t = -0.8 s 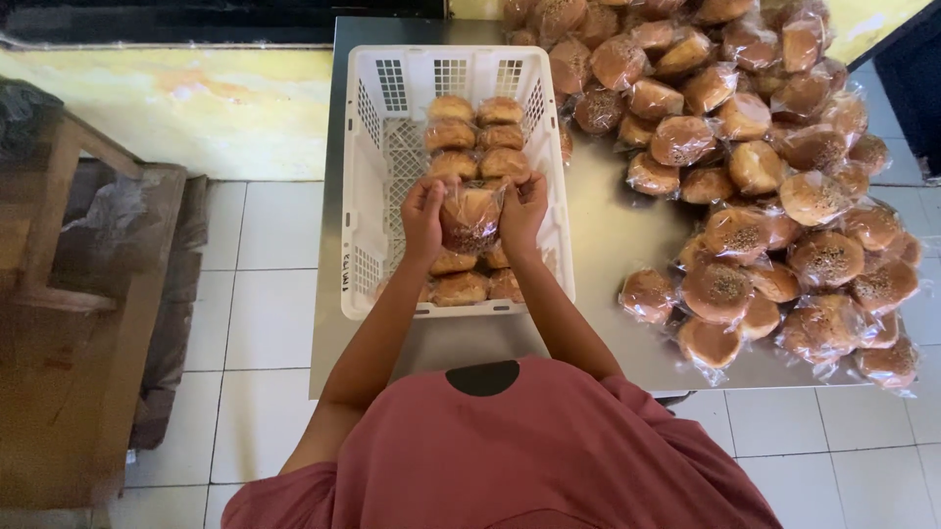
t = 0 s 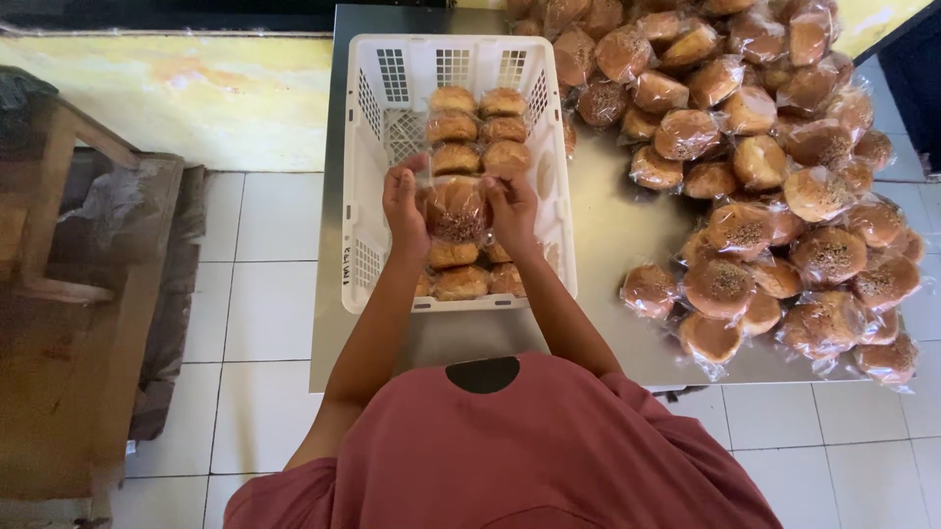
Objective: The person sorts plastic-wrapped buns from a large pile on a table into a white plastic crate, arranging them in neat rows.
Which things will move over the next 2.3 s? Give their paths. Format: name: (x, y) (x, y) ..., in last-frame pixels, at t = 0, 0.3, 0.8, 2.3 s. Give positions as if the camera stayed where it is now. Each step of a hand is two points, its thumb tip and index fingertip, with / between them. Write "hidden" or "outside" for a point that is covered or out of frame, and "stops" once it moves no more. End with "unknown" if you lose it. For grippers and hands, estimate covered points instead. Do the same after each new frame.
plastic-wrapped seeded bun: (457, 209) (462, 206) (467, 212) (432, 192)
left hand: (405, 172)/(416, 160) (401, 174)/(418, 171) (420, 171)/(424, 169) (374, 182)/(392, 184)
right hand: (488, 181)/(487, 176) (506, 178)/(502, 178) (513, 172)/(511, 177) (471, 192)/(472, 202)

